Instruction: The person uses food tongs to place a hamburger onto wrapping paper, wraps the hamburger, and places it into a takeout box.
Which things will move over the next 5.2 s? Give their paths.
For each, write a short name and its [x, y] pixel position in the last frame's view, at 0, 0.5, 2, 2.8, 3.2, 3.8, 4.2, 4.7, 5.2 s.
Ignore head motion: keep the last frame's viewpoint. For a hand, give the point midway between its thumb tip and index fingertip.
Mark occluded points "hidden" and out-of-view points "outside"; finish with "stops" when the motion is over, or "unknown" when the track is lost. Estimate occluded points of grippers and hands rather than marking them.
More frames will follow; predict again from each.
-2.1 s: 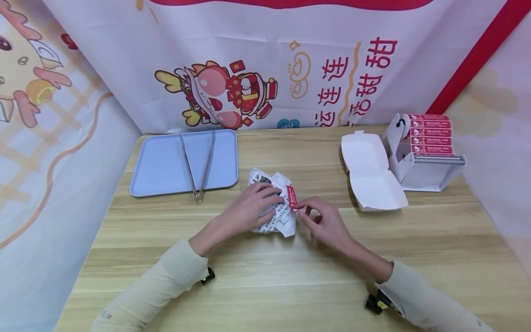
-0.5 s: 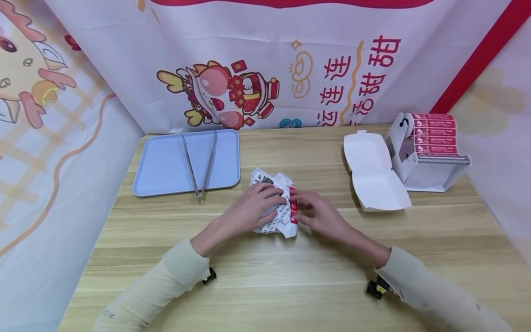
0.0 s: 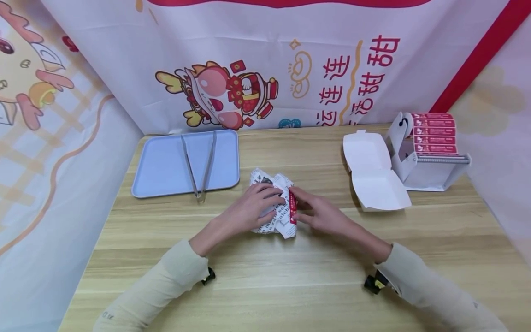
hamburger wrapped in newsprint paper: [275, 203] [274, 204] [276, 203] [274, 201] [275, 197] [269, 196] [266, 196] stops
white clamshell takeout box: [375, 171] [375, 171] [375, 171] [372, 173] [371, 174] [347, 185] [332, 192] stops
red sealing sticker: [293, 206] [293, 206] [286, 213] [280, 214] [274, 213] [267, 211] stops
left hand: [278, 207] [278, 207] [270, 209] [267, 202] [265, 203] [258, 202] [254, 201] [241, 195] [239, 192]
right hand: [286, 201] [284, 203] [298, 189] [368, 182] [364, 184] [341, 194] [327, 200] [289, 177] [278, 172]

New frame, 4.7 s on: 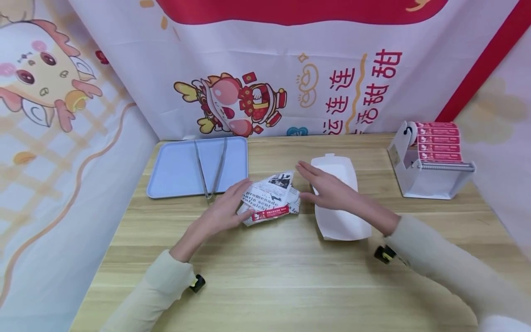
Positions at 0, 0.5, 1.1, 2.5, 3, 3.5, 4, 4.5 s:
hamburger wrapped in newsprint paper: [270, 198] [270, 198] [271, 198] [272, 197] [291, 193] [319, 197] [339, 201] [343, 207]
red sealing sticker: [270, 213] [271, 213] [272, 212] [273, 210] [293, 208] [320, 214] [341, 220] [345, 224]
left hand: [250, 196] [248, 194] [248, 193] [252, 189] [270, 183] [296, 188] [312, 193] [317, 199]
right hand: [295, 180] [285, 176] [290, 175] [277, 181] [299, 177] [329, 179] [350, 184] [352, 193]

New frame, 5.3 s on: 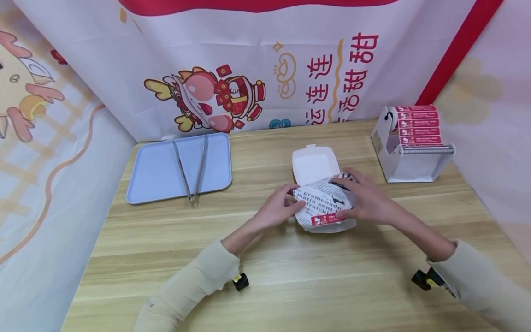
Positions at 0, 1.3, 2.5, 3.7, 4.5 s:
left hand: [299, 194] [297, 196] [294, 196] [288, 191] [338, 202]
right hand: [329, 196] [319, 203] [314, 202] [331, 182] [350, 208]

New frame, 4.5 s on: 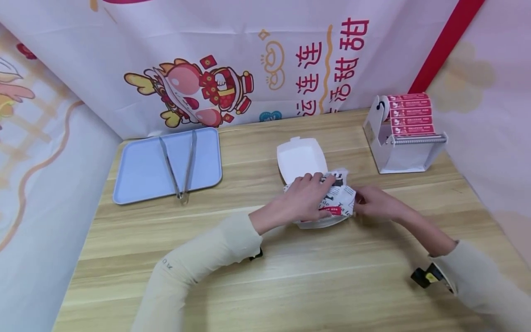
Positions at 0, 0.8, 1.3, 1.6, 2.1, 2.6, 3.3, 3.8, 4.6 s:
hamburger wrapped in newsprint paper: [325, 197] [317, 198] [316, 199] [316, 197] [313, 198] [307, 202] [300, 207] [302, 202] [304, 202]
white clamshell takeout box: [309, 182] [305, 181] [303, 181] [303, 180] [303, 181] [297, 183] [294, 185] [298, 181] [299, 179]
red sealing sticker: [327, 211] [317, 211] [315, 212] [316, 212] [306, 215] [295, 218] [296, 221] [291, 217] [301, 214]
left hand: [329, 197] [321, 199] [318, 200] [321, 195] [333, 196] [327, 199] [320, 206] [321, 195] [292, 196]
right hand: [342, 203] [337, 206] [333, 206] [334, 205] [334, 205] [328, 203] [324, 205] [326, 204] [307, 188]

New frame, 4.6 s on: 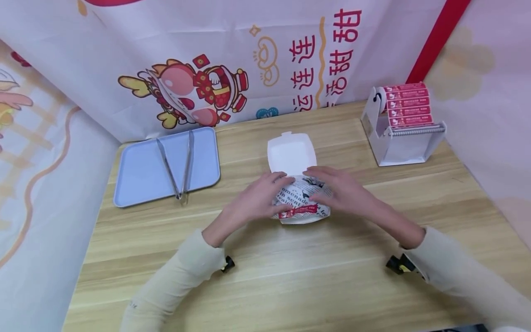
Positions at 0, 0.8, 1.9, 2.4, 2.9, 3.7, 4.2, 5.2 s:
left hand: [290, 193] [272, 198] [274, 197] [275, 198] [272, 202] [273, 203] [273, 206] [274, 199]
right hand: [304, 185] [296, 194] stops

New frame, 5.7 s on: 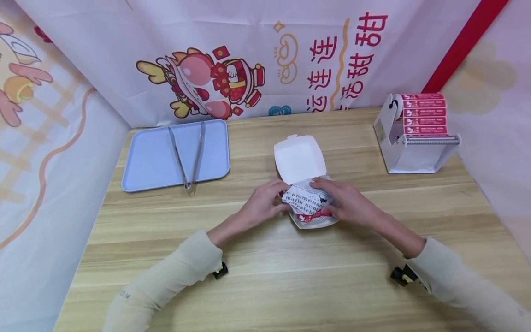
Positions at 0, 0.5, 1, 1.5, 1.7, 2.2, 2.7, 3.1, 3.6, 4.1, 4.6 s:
hamburger wrapped in newsprint paper: [309, 201] [308, 202] [303, 202] [300, 200] [294, 194] [290, 184] stops
white clamshell takeout box: [305, 181] [306, 181] [302, 181] [303, 179] [296, 174] [287, 164] [288, 165] [287, 165] [289, 165] [291, 173] [290, 177]
red sealing sticker: [314, 216] [313, 216] [309, 216] [304, 213] [297, 206] [285, 195] [290, 196] stops
left hand: [288, 198] [283, 195] [280, 190] [278, 187] [271, 178] [282, 182] [289, 186] [296, 190] unknown
right hand: [311, 195] [311, 196] [307, 196] [303, 194] [297, 188] [289, 169] [308, 123] [295, 127] [296, 124] [294, 155] [293, 167]

